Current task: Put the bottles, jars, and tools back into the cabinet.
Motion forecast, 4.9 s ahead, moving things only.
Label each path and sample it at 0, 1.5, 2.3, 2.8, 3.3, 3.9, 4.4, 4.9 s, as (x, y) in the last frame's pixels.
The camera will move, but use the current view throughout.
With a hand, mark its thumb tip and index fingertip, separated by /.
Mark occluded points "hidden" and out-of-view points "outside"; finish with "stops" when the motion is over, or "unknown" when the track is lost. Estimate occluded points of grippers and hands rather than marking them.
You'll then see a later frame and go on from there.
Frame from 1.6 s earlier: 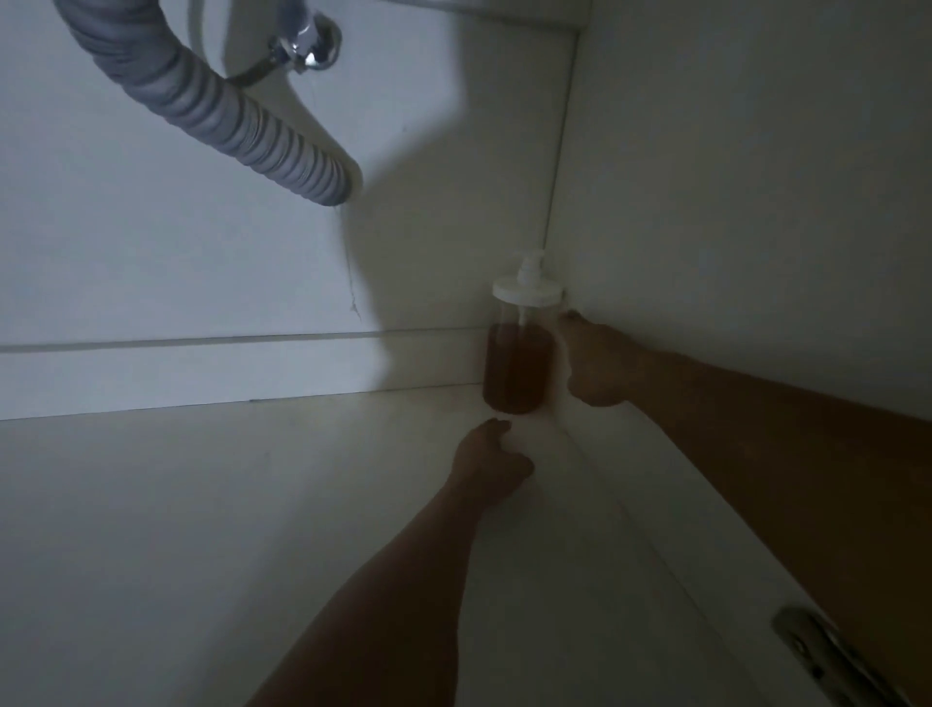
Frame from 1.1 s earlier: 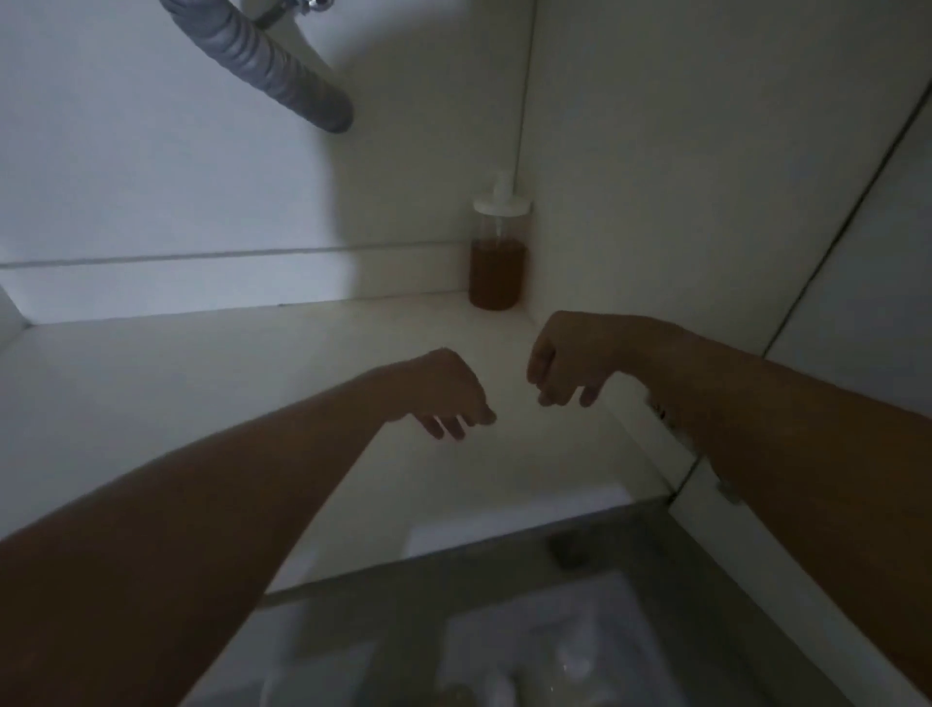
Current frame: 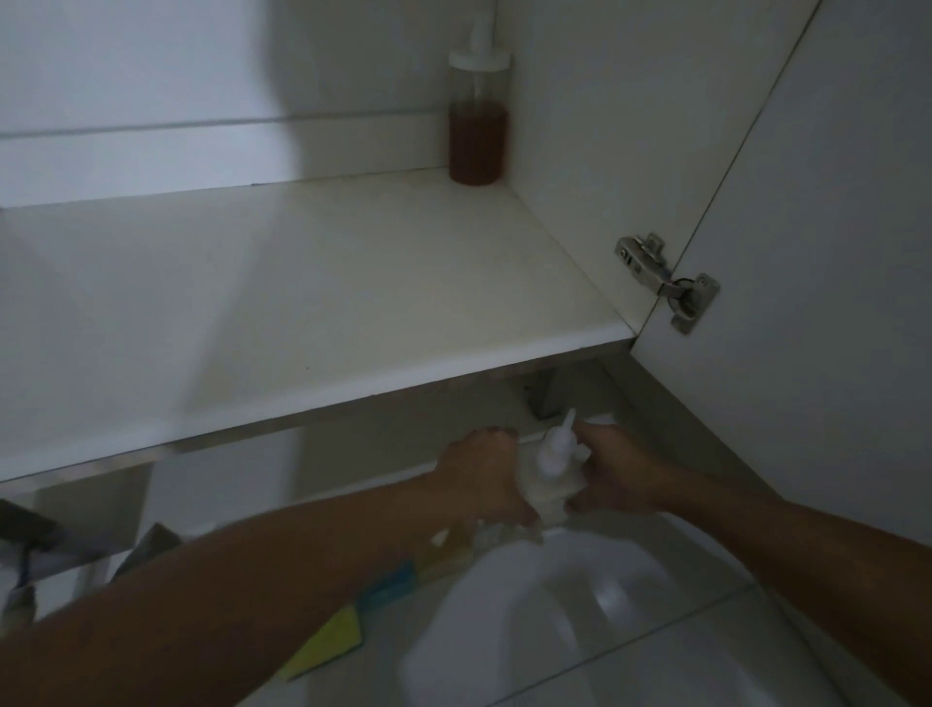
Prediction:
cream square pump bottle: (552, 478) (512, 194) (489, 148) stops
small clear pump bottle: (510, 518) (468, 231) (479, 200) (501, 175) (505, 176) (511, 167) stops
blue soap pump bottle: (387, 586) (387, 586) (387, 586) (387, 586) (387, 586) (387, 586) (387, 586) (389, 562)
left hand: (543, 526)/(515, 467) (471, 249)/(466, 212) (480, 213)/(459, 189) (503, 196)/(485, 197) (513, 203)/(485, 194) (470, 302)/(458, 275) (427, 526)/(417, 466) (376, 590)/(371, 529)
right hand: (560, 520)/(546, 449) (493, 181)/(531, 173) (473, 137)/(505, 107) (486, 122)/(505, 116) (513, 116)/(511, 105) (483, 246)/(491, 221) (476, 508)/(466, 463) (460, 566)/(426, 491)

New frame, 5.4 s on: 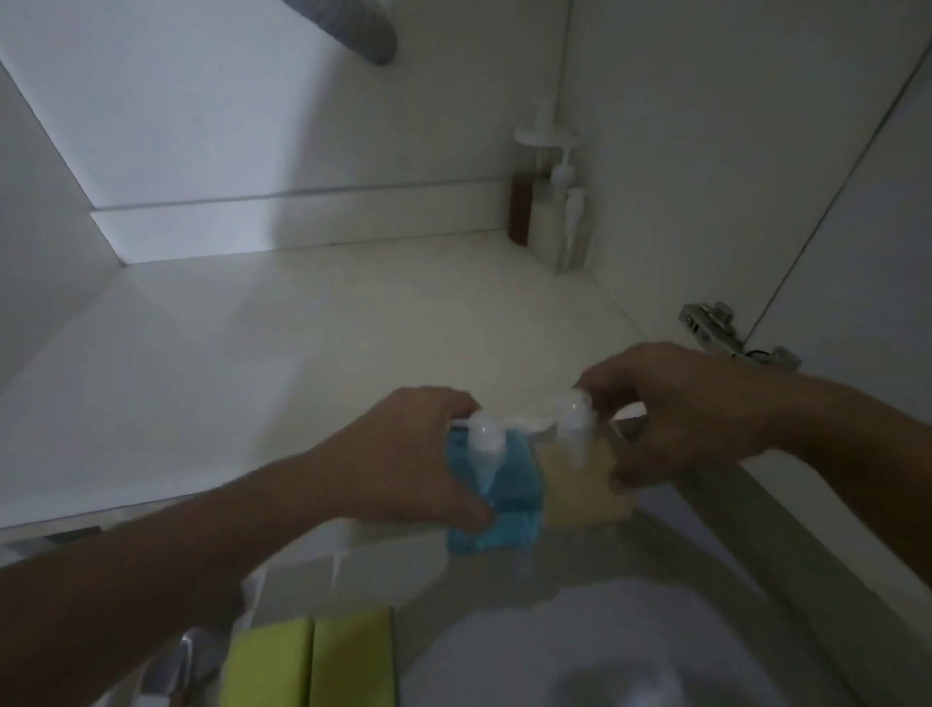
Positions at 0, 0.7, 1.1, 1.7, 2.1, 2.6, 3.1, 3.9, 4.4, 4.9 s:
yellow soap pump bottle: (582, 474) (585, 284) (584, 270) (572, 261) stops
blue soap pump bottle: (494, 488) (547, 322) (550, 310) (579, 297) (583, 299) (605, 298) (589, 294) (608, 287) stops
yellow sponge: (268, 666) hidden hidden hidden hidden hidden hidden (267, 702) (290, 677) (352, 441)
yellow sponge: (354, 659) hidden hidden hidden hidden hidden hidden (334, 687) (350, 661) (419, 440)
left hand: (492, 524)/(483, 448) (546, 336)/(542, 286) (550, 321)/(532, 281) (603, 313)/(567, 293) (581, 317)/(566, 296) (599, 314)/(568, 271) (547, 337)/(530, 311) outside/(301, 592) outside/(315, 579) (364, 499)/(377, 373)
right hand: (611, 495)/(573, 427) (588, 291)/(596, 249) (592, 251)/(597, 236) (615, 285)/(605, 267) (627, 290)/(616, 270) (630, 238)/(628, 239) (592, 304)/(596, 288) (361, 690)/(357, 620) (395, 699)/(343, 602) (455, 483)/(415, 406)

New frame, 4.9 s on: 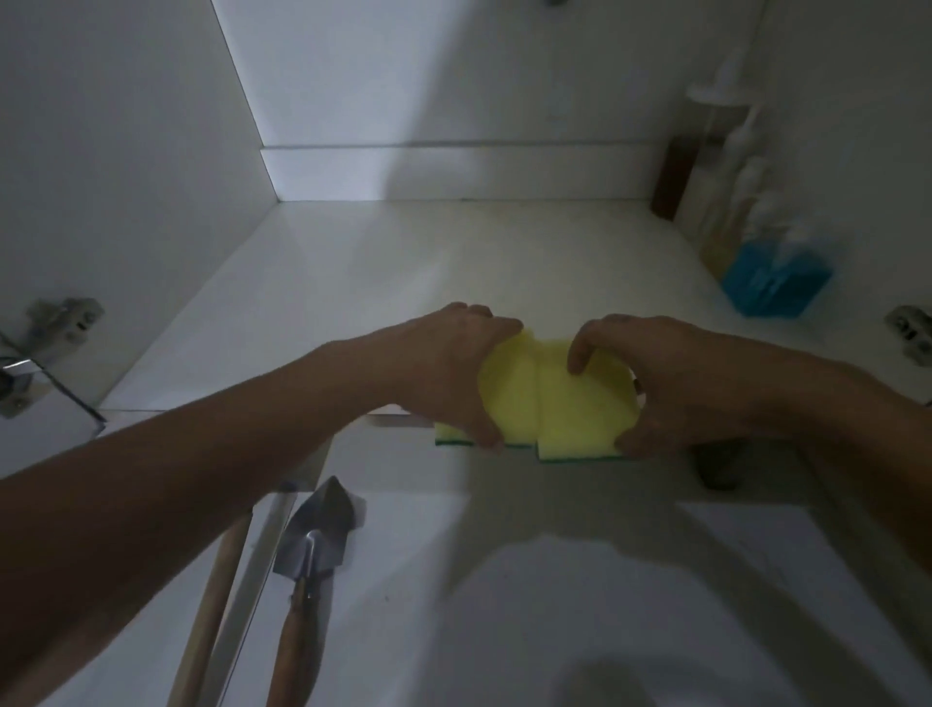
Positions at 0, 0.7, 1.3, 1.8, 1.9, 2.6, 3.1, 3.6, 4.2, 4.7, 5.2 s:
yellow sponge: (498, 391) (565, 265) (579, 209) stops
yellow sponge: (584, 401) (620, 274) (629, 209) stops
long wooden-handled hoe: (218, 586) (218, 586) (218, 586) (218, 586) (218, 586) (218, 586) (218, 586) (185, 656) (189, 657) (118, 701) outside
wooden-handled trowel: (306, 583) (306, 583) (306, 583) (306, 583) (306, 583) (306, 583) (306, 583) (294, 602) (297, 607) (247, 635) (166, 581)
left hand: (508, 449)/(526, 329) (558, 285)/(575, 251) (569, 232)/(586, 202) (583, 225)/(587, 193) (585, 226)/(588, 187) (539, 277)/(527, 257) (332, 443)/(317, 441) (214, 606)/(229, 492) (238, 594)/(248, 490) (171, 641)/(163, 517) (23, 578)/(51, 408)
right hand: (603, 452)/(568, 367) (643, 294)/(623, 279) (638, 225)/(628, 212) (633, 222)/(626, 203) (636, 224)/(630, 195) (604, 260)/(591, 244) (390, 398)/(404, 391) (282, 636)/(302, 582) (273, 661)/(310, 531) (241, 704)/(257, 619) (174, 644)/(191, 548)

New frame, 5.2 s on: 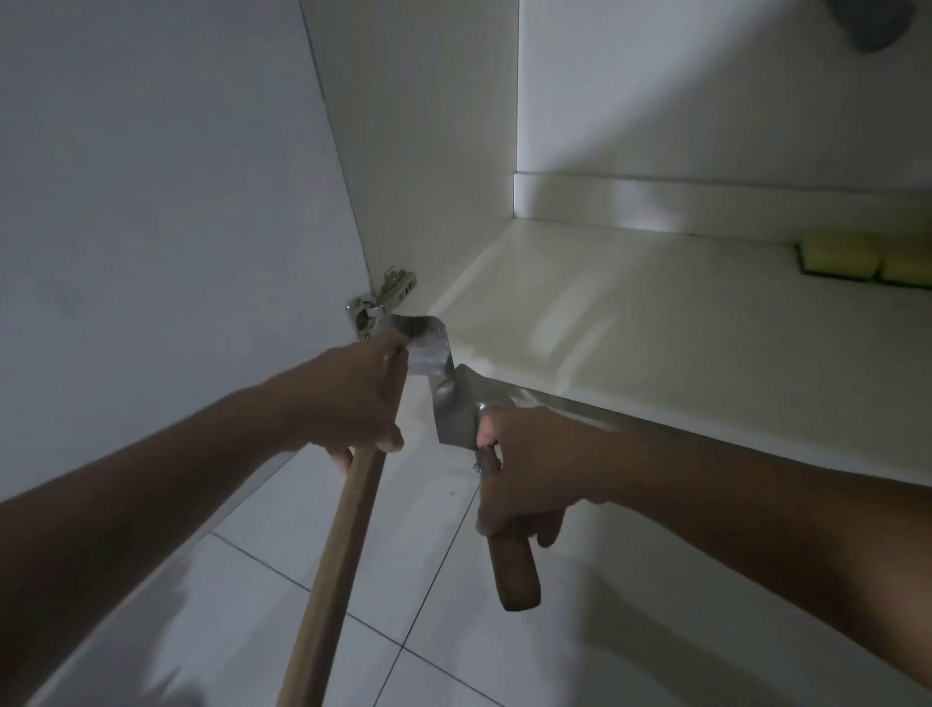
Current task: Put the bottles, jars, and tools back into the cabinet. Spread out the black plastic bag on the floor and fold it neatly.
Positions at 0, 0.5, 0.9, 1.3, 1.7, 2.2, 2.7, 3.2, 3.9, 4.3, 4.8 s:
long wooden-handled hoe: (360, 488) (498, 372) (623, 331) (674, 311) (684, 299) (686, 289) (704, 278) stops
wooden-handled trowel: (492, 478) (646, 358) (762, 332) (789, 310) (774, 290) (771, 284) (771, 284) (772, 272) stops
left hand: (398, 446)/(420, 341) (545, 310)/(550, 223) (668, 282)/(656, 252) (709, 264)/(699, 253) (724, 239)/(706, 242) (734, 233)/(716, 235) (727, 248)/(682, 237) (653, 312)/(624, 285) (403, 498)/(387, 460) outside outside
right hand: (484, 526)/(487, 466) (641, 394)/(636, 354) (749, 348)/(751, 325) (782, 321)/(781, 296) (771, 282)/(784, 292) (788, 263)/(782, 279) (801, 279)/(817, 283) (703, 305)/(716, 306) (485, 468)/(487, 451) outside outside

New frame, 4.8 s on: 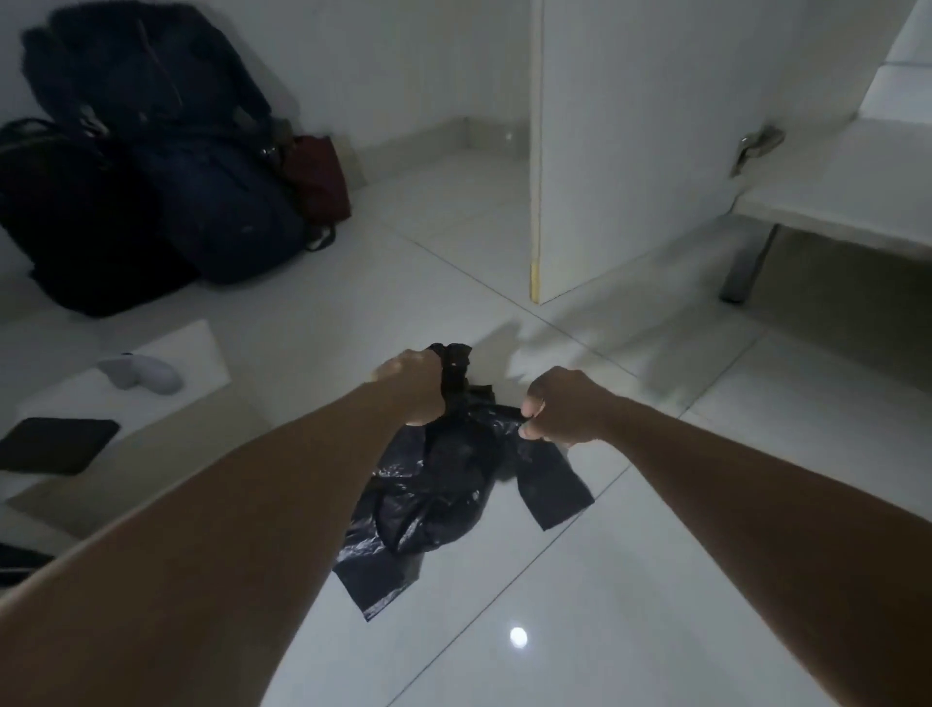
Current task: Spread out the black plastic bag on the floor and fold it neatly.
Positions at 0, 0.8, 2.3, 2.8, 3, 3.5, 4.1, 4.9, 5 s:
black plastic bag: (466, 459) (450, 450) (712, 432) (774, 517) (800, 553) (868, 647) outside outside outside
pile of black plastic bags: (386, 554) (346, 553) (429, 484) (487, 477) (496, 469) (478, 457) (535, 473) stops
left hand: (429, 398)/(430, 384) (347, 417)/(344, 403) (532, 533)/(520, 462) (652, 700)/(639, 643) (647, 690)/(635, 614) (597, 589)/(574, 525) (737, 659)/(710, 588) outside outside/(798, 706)
right hand: (527, 429)/(543, 435) (397, 413)/(414, 402) outside/(890, 420) unknown

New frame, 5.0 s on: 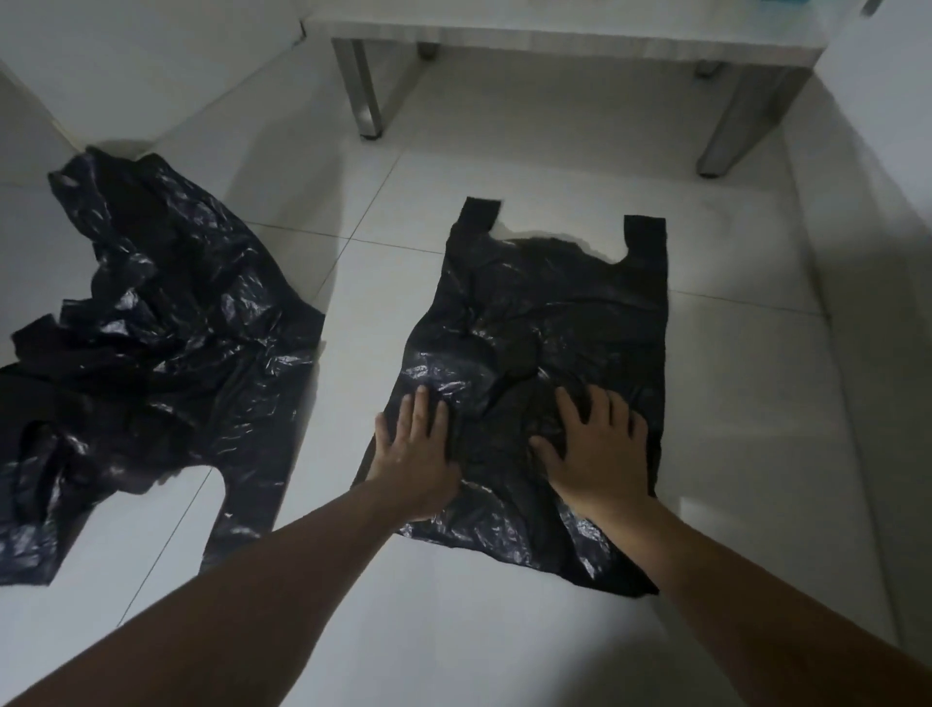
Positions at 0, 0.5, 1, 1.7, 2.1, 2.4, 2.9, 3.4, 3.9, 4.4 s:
left hand: (458, 449)/(440, 395) (483, 484)/(461, 427) (488, 481)/(477, 426) (481, 478)/(467, 420) (476, 429)/(462, 377) (484, 413)/(462, 358) (490, 383)/(473, 332) (499, 445)/(490, 395) (456, 468)/(441, 413) (464, 461)/(448, 407)
right hand: (536, 435)/(565, 391) (566, 483)/(592, 436) (544, 500)/(575, 449) (543, 489)/(575, 438) (562, 444)/(589, 399) (556, 432)/(584, 391) (566, 388)/(602, 349) (544, 442)/(572, 396) (605, 498)/(643, 451) (552, 489)/(592, 441)

